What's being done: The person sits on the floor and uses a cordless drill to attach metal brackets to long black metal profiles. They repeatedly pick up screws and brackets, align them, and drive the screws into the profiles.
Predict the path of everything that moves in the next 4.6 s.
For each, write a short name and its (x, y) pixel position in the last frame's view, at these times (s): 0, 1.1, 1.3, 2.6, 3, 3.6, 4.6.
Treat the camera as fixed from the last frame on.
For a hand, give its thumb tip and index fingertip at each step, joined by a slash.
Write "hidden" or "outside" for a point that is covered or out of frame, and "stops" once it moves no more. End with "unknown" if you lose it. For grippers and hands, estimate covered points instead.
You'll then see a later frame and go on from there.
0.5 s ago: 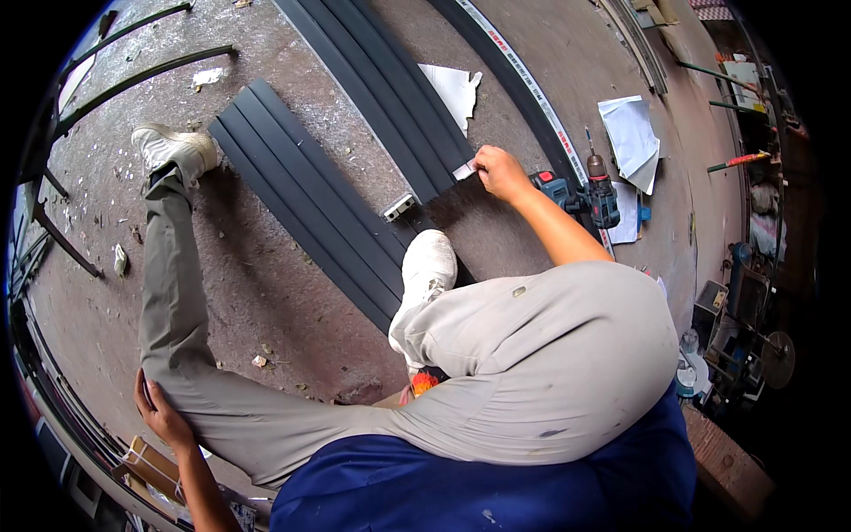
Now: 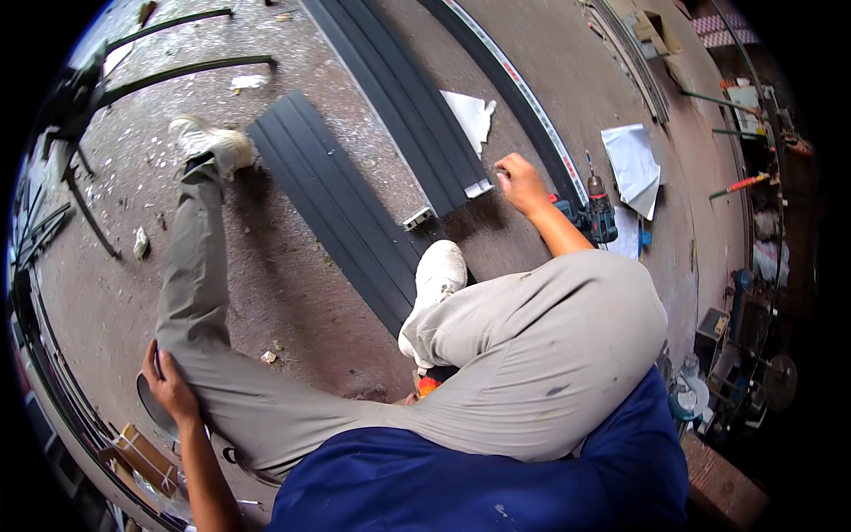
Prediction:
small silver metal bracket: hidden hidden (259, 432) (180, 421) (219, 364) (451, 193) (448, 203)
left hand: (162, 352)/(156, 341) (271, 438)/(269, 437) (270, 432)/(269, 430) (196, 447)/(206, 432) (240, 395)/(257, 358) (191, 349)/(182, 339) (183, 352)/(178, 338)
right hand: (500, 175)/(499, 168) (549, 103)/(539, 102) (557, 120)/(549, 118) (138, 446)/(122, 381) (223, 404)/(218, 374) (465, 190)/(466, 188) (464, 205)/(462, 201)

